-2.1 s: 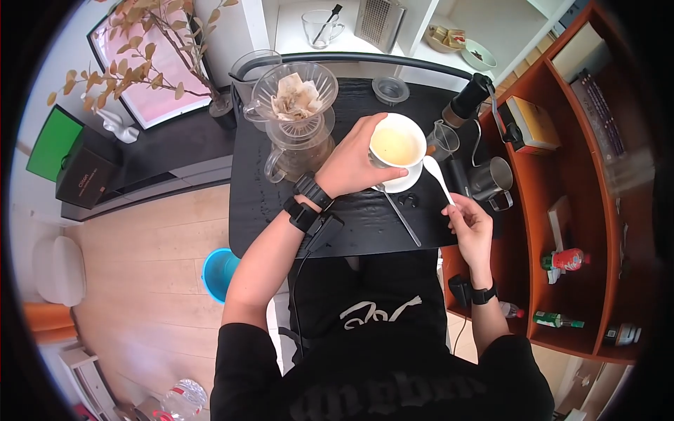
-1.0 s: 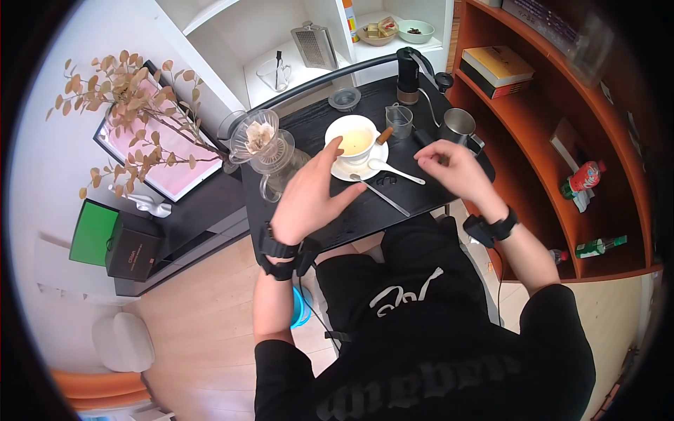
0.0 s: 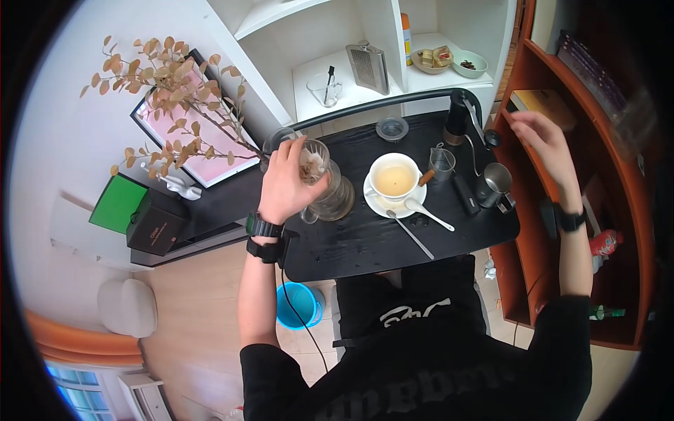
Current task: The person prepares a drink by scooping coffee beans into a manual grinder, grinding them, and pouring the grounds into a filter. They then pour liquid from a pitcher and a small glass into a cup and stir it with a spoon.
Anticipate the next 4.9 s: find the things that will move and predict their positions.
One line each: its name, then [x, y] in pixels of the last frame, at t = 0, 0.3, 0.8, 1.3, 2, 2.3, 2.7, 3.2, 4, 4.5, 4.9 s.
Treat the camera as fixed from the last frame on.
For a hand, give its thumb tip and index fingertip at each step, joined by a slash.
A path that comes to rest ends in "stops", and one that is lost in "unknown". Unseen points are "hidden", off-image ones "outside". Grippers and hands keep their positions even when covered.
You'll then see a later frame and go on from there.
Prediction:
clear coffee dripper with paper filter: [311, 168] [312, 166] [311, 152] [395, 110] [392, 116] [392, 116] [392, 116] [391, 113] [313, 151] [312, 166] [319, 161]
steel gooseneck kettle: [494, 183] [494, 183] [494, 183] [494, 183] [494, 183] [494, 183] [494, 182] [497, 187] [502, 192] [528, 220] [448, 176]
left hand: [324, 176]/[304, 137] [326, 174]/[306, 136] [328, 158]/[307, 119] [403, 125]/[392, 83] [397, 118]/[379, 74] [313, 170]/[285, 149] [310, 191]/[296, 191] [397, 119]/[375, 80] [329, 166]/[305, 110] [323, 181]/[297, 138] [321, 180]/[294, 141]
right hand: [521, 127]/[513, 120] [537, 173]/[529, 162] [540, 195]/[533, 184] [552, 216]/[546, 208] [537, 219]/[539, 204] [512, 204]/[510, 200] [509, 201]/[503, 209] [509, 208]/[504, 216] [519, 208]/[515, 223] [552, 230]/[551, 248] [483, 176]/[493, 195]

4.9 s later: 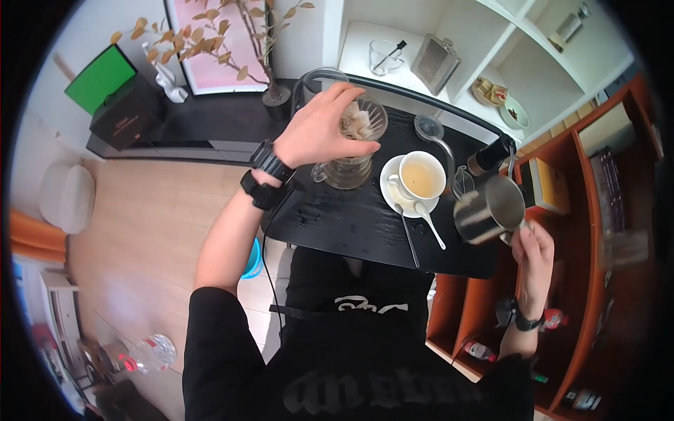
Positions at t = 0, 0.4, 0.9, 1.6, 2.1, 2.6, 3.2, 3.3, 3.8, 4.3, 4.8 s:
clear coffee dripper with paper filter: [359, 123] [363, 122] [362, 121] [362, 123] [360, 123] [360, 121] [366, 116] [383, 96] [459, 113] [449, 121] [444, 118]
steel gooseneck kettle: [490, 209] [444, 145] [444, 127] [443, 119] [445, 120] [512, 201] [496, 237] stops
left hand: [372, 148]/[360, 91] [371, 146]/[356, 92] [369, 146]/[355, 94] [371, 147]/[357, 92] [370, 146]/[360, 91] [372, 146]/[364, 91] [379, 137]/[376, 82] [399, 122]/[395, 64] [464, 126]/[465, 90] [457, 135]/[452, 94] [392, 89]/[387, 78]
right hand: [523, 228]/[521, 245] [466, 136]/[486, 156] [451, 107]/[474, 123] [445, 94]/[474, 108] [445, 91]/[478, 110] [547, 223]/[536, 240] [509, 253]/[500, 264] [507, 252]/[498, 260] [522, 279]/[521, 275] [526, 291]/[526, 288] [523, 281]/[523, 278]

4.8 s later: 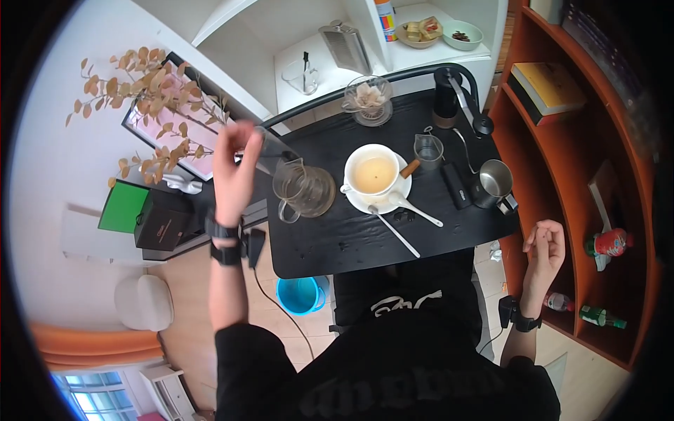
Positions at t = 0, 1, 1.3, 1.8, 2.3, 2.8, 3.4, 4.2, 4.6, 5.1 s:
ribbed glass coffee pitcher: [304, 188] [293, 199] [305, 216] [289, 215] [287, 217] [275, 215] [282, 226] [280, 220] [301, 205] [291, 171]
left hand: [258, 138]/[253, 131] [274, 214]/[279, 230] [264, 223]/[261, 243] [251, 228]/[252, 250] [246, 233]/[249, 255] [258, 245]/[262, 257] [240, 234]/[240, 257] [247, 240]/[253, 260] [282, 206]/[268, 224] [255, 179]/[258, 202]
right hand: [540, 229]/[538, 224] [485, 225]/[482, 223] [479, 229]/[475, 226] [477, 230]/[474, 228] unknown

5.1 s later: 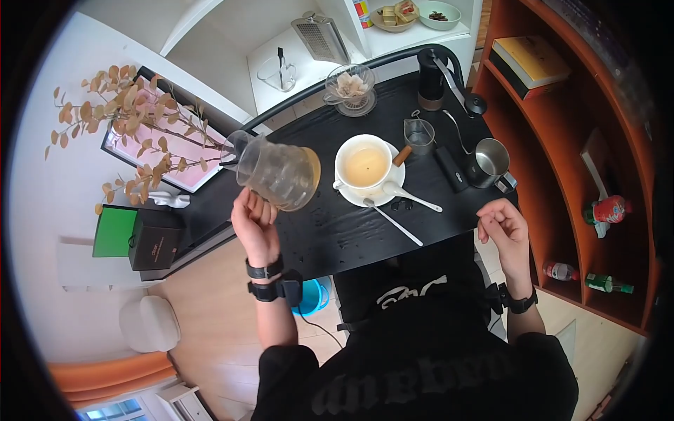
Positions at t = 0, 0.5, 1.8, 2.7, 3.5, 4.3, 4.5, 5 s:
ribbed glass coffee pitcher: [279, 174] [287, 188] stops
black handheld milk frother: [450, 167] [450, 167] [452, 174] [492, 206] [506, 217] [504, 212] [515, 233] [494, 234]
small glass cup with wooden handle: [418, 135] [418, 135] [418, 135] [418, 136] [429, 155] [445, 188] [442, 196] [417, 208]
left hand: [242, 188]/[249, 211] [269, 204]/[275, 221] [367, 261]/[361, 259] [404, 164]/[407, 168] [424, 183]/[414, 183] [424, 217]/[417, 211] [417, 225]/[412, 210] [396, 240]/[389, 227]
right hand: [484, 218]/[479, 215] [470, 216]/[464, 215] [445, 207]/[444, 191] [506, 229]/[494, 215] [532, 239]/[510, 221] [503, 220]/[511, 201] [517, 242]/[527, 218] [500, 237]/[512, 212]

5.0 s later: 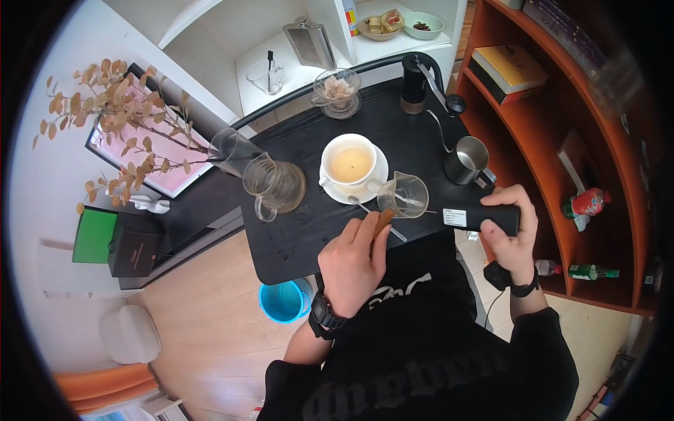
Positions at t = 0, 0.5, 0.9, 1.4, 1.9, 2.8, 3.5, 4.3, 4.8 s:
black handheld milk frother: [478, 219] [489, 205] [487, 207] [490, 217] [489, 217] [490, 208] [487, 209] [482, 206] [487, 215]
small glass cup with wooden handle: [403, 197] [404, 202] [403, 204] [409, 203] [409, 212] hidden [407, 206] stops
left hand: [384, 228]/[377, 216] [388, 236]/[381, 222] [381, 236]/[375, 223] [389, 233]/[384, 221] [390, 242]/[382, 229] unknown
right hand: [485, 219]/[494, 195] [496, 207]/[502, 187] [492, 205]/[497, 189] [495, 214]/[499, 199] [474, 217]/[469, 204] [475, 212]/[472, 197] [470, 213]/[467, 195] [467, 211]/[461, 196] [470, 218]/[467, 197]

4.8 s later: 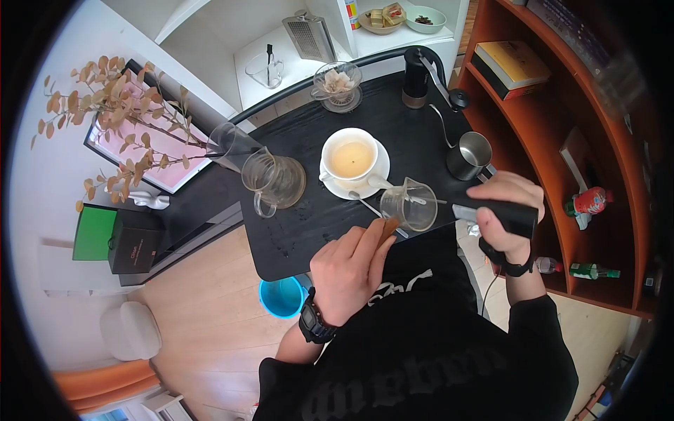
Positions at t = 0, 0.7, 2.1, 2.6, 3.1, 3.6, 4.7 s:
black handheld milk frother: [492, 215] [490, 210] [478, 202] [435, 189] [406, 172] [371, 158] [371, 158]
small glass cup with wooden handle: [410, 205] [406, 206] [395, 205] [335, 213] [328, 216] [340, 210] [391, 175]
left hand: [384, 241]/[380, 223] [381, 239]/[377, 223] [379, 237]/[373, 221] [317, 241]/[312, 234] [313, 242]/[307, 234] [326, 248]/[312, 233] [387, 252]/[379, 239]
right hand: [475, 216]/[472, 195] [479, 204]/[474, 184] [472, 188]/[463, 181] [434, 193]/[428, 166] [416, 189]/[404, 154] [397, 214]/[391, 171] [387, 202]/[365, 214]

